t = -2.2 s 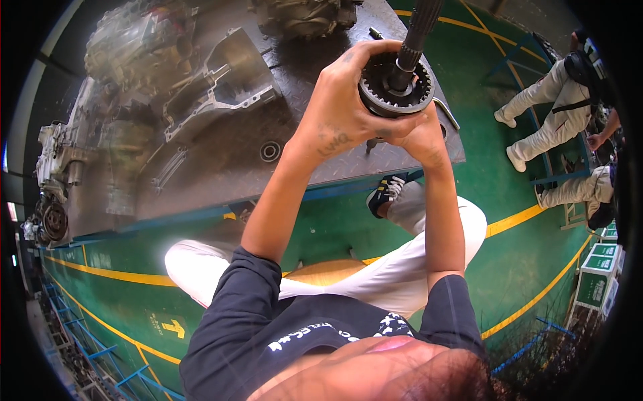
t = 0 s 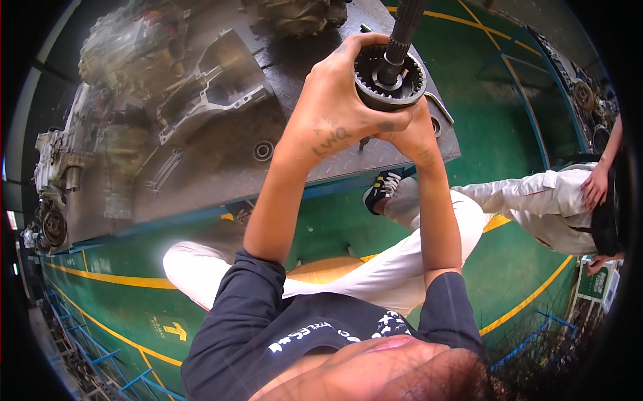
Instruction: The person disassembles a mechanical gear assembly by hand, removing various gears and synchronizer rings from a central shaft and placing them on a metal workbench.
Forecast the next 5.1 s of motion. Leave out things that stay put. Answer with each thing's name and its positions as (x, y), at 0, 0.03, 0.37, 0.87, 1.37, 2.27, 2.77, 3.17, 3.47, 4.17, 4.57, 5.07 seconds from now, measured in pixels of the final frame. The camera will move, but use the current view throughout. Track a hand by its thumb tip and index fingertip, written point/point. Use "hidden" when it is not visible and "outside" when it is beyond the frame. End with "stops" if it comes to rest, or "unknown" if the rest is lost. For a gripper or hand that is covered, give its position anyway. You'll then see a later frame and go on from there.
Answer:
large steel synchronizer sleeve ring: (389, 77) (389, 78) (389, 77) (385, 34) outside (326, 182) (331, 174) (322, 206) (315, 167) (311, 150) (309, 140) (309, 140)
long splined shaft with gears: (390, 72) (390, 73) (393, 77) (377, 85) (370, 78) (401, 72) (408, 76) (417, 76) (413, 75) (392, 79) (379, 81) (375, 82)
short shaft with toothed hub: (364, 142) (364, 143) (365, 139) (370, 127) (372, 134) (372, 116) (374, 118) (384, 116) (382, 116) (366, 113) (367, 124) (363, 123)
small silver-faced gear: hidden hidden hidden hidden hidden (385, 95) (390, 100) (399, 98) (397, 98) (375, 101) (372, 113) (368, 111)
left hand: (411, 115)/(384, 44) (411, 115)/(384, 43) (403, 116)/(389, 51) (431, 52)/outside unknown
right hand: (362, 129)/(373, 78) (363, 128)/(374, 77) (366, 128)/(374, 80) (349, 119)/(372, 54) (343, 113)/(366, 58) (399, 95)/(372, 75) (406, 98)/(377, 78) (423, 96)/(394, 58) (419, 96)/(389, 59) (383, 116)/(370, 78) (341, 123)/(347, 104) (335, 119)/(346, 96)

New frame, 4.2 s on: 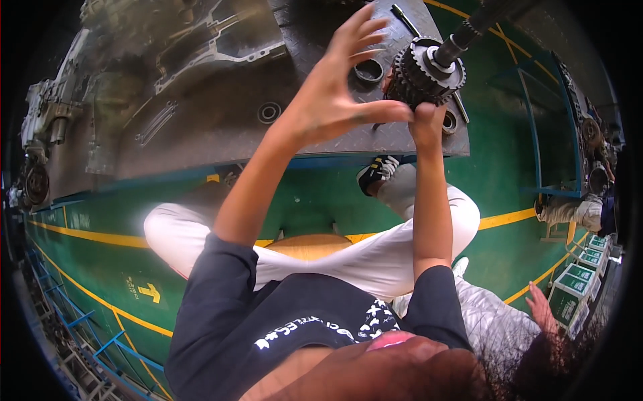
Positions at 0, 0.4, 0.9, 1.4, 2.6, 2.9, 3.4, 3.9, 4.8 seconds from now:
long splined shaft with gears: (432, 68) (416, 66) (412, 65) (401, 53) (408, 47) (389, 29) (340, 24) (190, 106) (211, 114)
short shaft with toothed hub: (397, 95) (390, 105) (387, 105) (384, 100) (394, 98) (400, 98) (394, 98) (395, 98) (399, 98)
small silver-faced gear: (409, 85) (398, 96) (394, 93) (388, 86) (398, 84) (407, 84) (399, 80) (412, 82) (420, 81)
left hand: (403, 123)/(368, 8) (462, 47)/(443, 65) (452, 35)/(428, 57) (432, 8)/(410, 34) outside/(414, 15) outside outside (148, 78)/(163, 82) (176, 108)/(190, 113)
right hand: (418, 104)/(405, 61) (364, 100)/(372, 81) (359, 94)/(373, 73) (358, 87)/(376, 68) (369, 79)/(387, 59) (382, 76)/(400, 56) (377, 78)/(394, 57) (396, 76)/(408, 56) (408, 75)/(416, 55)

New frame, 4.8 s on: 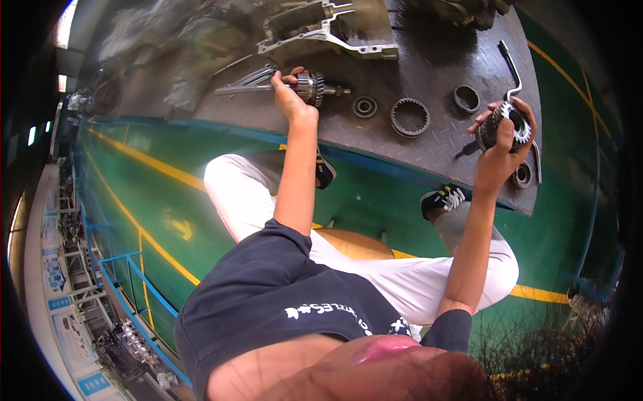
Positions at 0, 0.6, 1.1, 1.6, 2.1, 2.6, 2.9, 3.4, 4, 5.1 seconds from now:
long splined shaft with gears: (308, 88) (311, 81) (296, 76) (299, 77) (302, 70) stops
small silver-faced gear: (512, 125) (509, 127) (523, 134) (520, 131) (515, 125) (504, 123) (508, 118) (507, 114) (507, 126) (535, 118)
left hand: (274, 72)/(287, 81) (267, 62)/(281, 58) (266, 63)/(278, 59) (270, 71)/(281, 62) (257, 74)/(275, 68) (250, 77)/(279, 80) (251, 81)/(274, 77) (393, 139)/(394, 99) (512, 162)/(502, 114) (516, 156)/(506, 122)
right hand: (503, 116)/(515, 99) (476, 116)/(497, 97) (475, 111)/(493, 96) (470, 112)/(491, 94) (471, 110)/(490, 95) (482, 115)/(501, 96) (503, 118)/(508, 94) (526, 115)/(499, 92) (497, 142)/(515, 106) (557, 141)/(551, 109)

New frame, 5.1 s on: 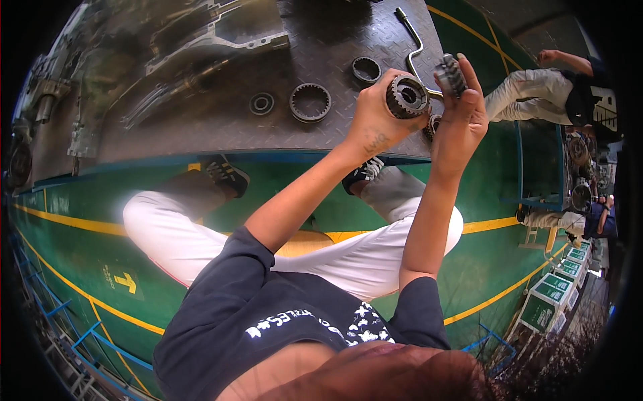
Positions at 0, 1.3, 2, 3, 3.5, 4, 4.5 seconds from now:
short shaft with toothed hub: (406, 97) (369, 83) (349, 86) (377, 94) (378, 97) stops
small silver-faced gear: (450, 75) (410, 108) (399, 117) hidden hidden hidden hidden
small dark synchronizer sleeve ring: (366, 70) hidden (366, 70) (378, 89) (370, 99) stops
left hand: (431, 114)/(414, 84) (402, 103)/(381, 80) (383, 107)/(368, 83) (402, 122)/(393, 85) stops
right hand: (474, 92)/(462, 62) (423, 105)/(411, 92) (363, 82)/(361, 53) (402, 120)/(375, 58) (415, 119)/(357, 75) (396, 115)/(372, 60) (400, 118)/(368, 67)

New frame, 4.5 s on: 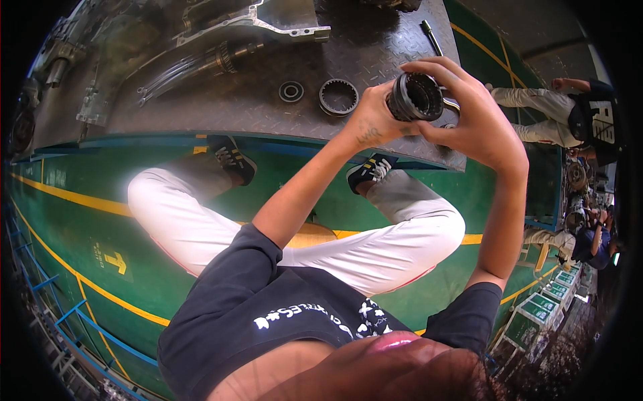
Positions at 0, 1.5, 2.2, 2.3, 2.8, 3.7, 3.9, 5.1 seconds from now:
small silver-faced gear: hidden hidden hidden hidden hidden (423, 117) (457, 86) (426, 89)
left hand: (423, 131)/(419, 95) (423, 126)/(415, 89) (417, 132)/(411, 83) (417, 132)/(410, 81) (423, 130)/(406, 65) (424, 117)/(409, 69) (427, 119)/(411, 70) (417, 135)/(388, 60)
right hand: (428, 122)/(407, 72) (422, 126)/(400, 69) (415, 126)/(399, 74) (414, 125)/(400, 74) (406, 122)/(405, 69) (411, 115)/(416, 99) (459, 86)/(451, 69) (402, 84)/(420, 64)

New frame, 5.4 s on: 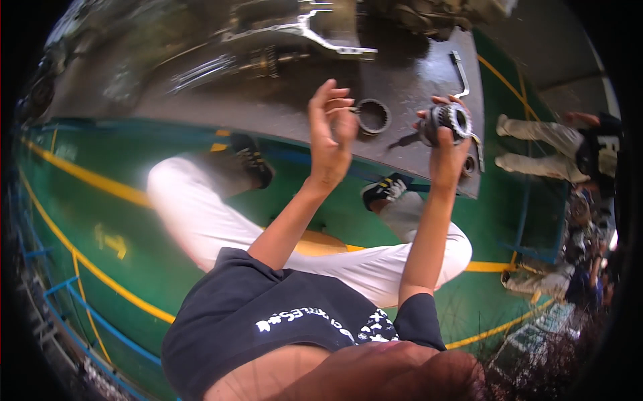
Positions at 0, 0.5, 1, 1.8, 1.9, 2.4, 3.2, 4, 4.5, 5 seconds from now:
long splined shaft with gears: (265, 62) (265, 62) (265, 63) (283, 65) (323, 57) (485, 91) (456, 105) (454, 112) (446, 103) (440, 99)
short shaft with toothed hub: (429, 130) (423, 132) (420, 135) (411, 134) (413, 131) (420, 131) (423, 131) (415, 125) (422, 131) (415, 125)
small silver-faced gear: (454, 121) (448, 120) (441, 124) (425, 124) (425, 122) (434, 120) (429, 116) (420, 112) (427, 115) (429, 114)
small dark synchronizer sleeve ring: (440, 125) (433, 127) (428, 129) (416, 129) (418, 126) (426, 127) (424, 126) (416, 121) (424, 123) (424, 122)
left hand: (349, 117)/(327, 83) (230, 82)/(244, 78) (229, 58)/(239, 62) (197, 30)/(230, 33) outside outside/(520, 32) (501, 90)/(492, 95) (487, 93)/(467, 105) (486, 90)/(464, 100) (480, 77)/(462, 89)
right hand: (444, 128)/(450, 97) (439, 129)/(440, 100) (430, 131)/(436, 102) (394, 137)/(424, 105) (392, 134)/(425, 103) (403, 123)/(434, 102) (398, 116)/(431, 97) (393, 115)/(426, 95) (404, 138)/(413, 93) (404, 151)/(413, 130)

